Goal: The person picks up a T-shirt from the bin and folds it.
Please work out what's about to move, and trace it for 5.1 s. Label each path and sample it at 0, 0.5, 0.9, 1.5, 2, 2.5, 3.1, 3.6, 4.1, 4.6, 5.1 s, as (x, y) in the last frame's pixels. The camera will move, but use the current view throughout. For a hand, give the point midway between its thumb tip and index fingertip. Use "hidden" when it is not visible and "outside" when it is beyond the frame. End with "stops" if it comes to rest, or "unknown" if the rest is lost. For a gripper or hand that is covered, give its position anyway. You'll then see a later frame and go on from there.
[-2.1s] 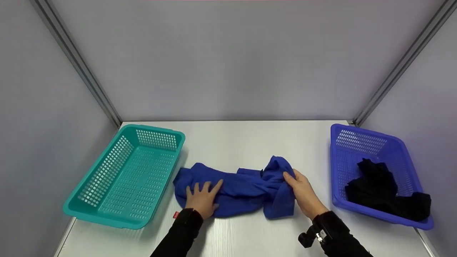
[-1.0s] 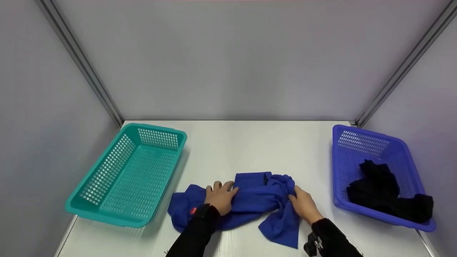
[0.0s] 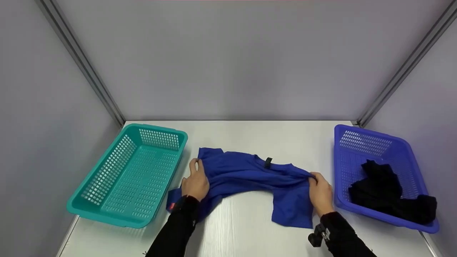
left hand: (200, 167) (206, 163) (205, 187) (198, 181) (214, 182) (226, 207) (202, 186) (214, 200) unknown
right hand: (309, 176) (313, 168) (286, 187) (287, 195) (288, 195) (296, 194) stops

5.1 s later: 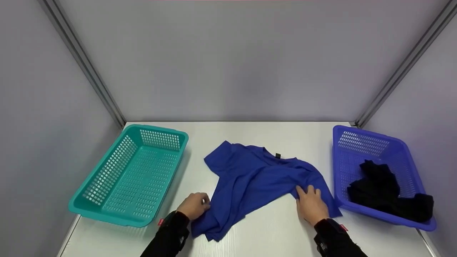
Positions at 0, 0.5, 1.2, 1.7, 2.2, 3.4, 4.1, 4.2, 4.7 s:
left hand: (208, 206) (203, 210) (202, 210) (213, 208) (211, 193) unknown
right hand: (297, 194) (296, 193) (300, 193) (301, 194) (300, 194) (303, 194) (301, 200) (295, 204) (282, 192)

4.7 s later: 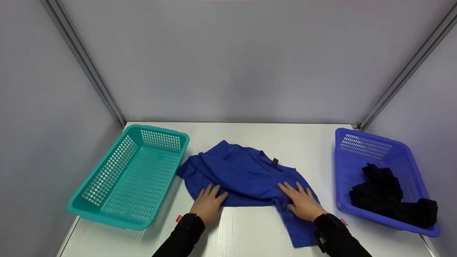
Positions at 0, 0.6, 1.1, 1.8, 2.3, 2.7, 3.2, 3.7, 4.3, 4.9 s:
blue T-shirt: (248, 180) (259, 181) (252, 179) (258, 183) (260, 186) (259, 187) (257, 191) (253, 193) (257, 187) (250, 181)
left hand: (223, 199) (218, 198) (196, 196) (198, 207) (201, 200) (211, 188) (202, 191) (205, 187) (231, 206) (195, 194)
right hand: (284, 195) (294, 200) (288, 190) (297, 187) (294, 183) (297, 183) (300, 181) (288, 189) (286, 187) (270, 202)

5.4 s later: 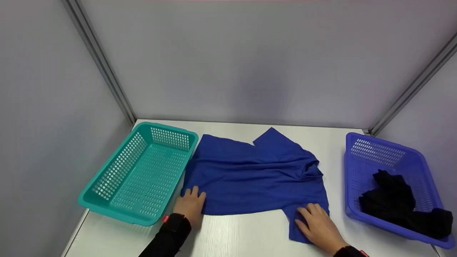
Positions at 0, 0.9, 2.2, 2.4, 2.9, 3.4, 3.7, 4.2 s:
blue T-shirt: (258, 180) (260, 179) (267, 185) (267, 185) (265, 185) (264, 185) (264, 185) (263, 190)
left hand: (200, 204) (196, 187) (190, 196) (192, 193) (194, 190) (209, 202) (209, 205) (208, 200)
right hand: (296, 216) (328, 202) (335, 176) (333, 174) (325, 177) (310, 200) (299, 198) (294, 192)

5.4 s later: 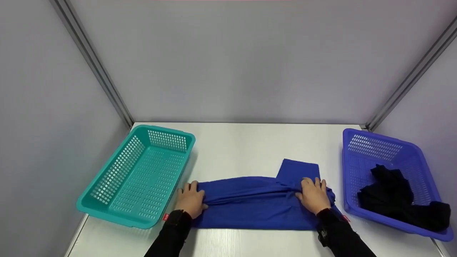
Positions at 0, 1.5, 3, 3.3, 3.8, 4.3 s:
left hand: (203, 202) (204, 190) (209, 192) (204, 182) (195, 166) (195, 178)
right hand: (298, 191) (308, 180) (314, 186) (316, 177) (324, 148) (317, 167)

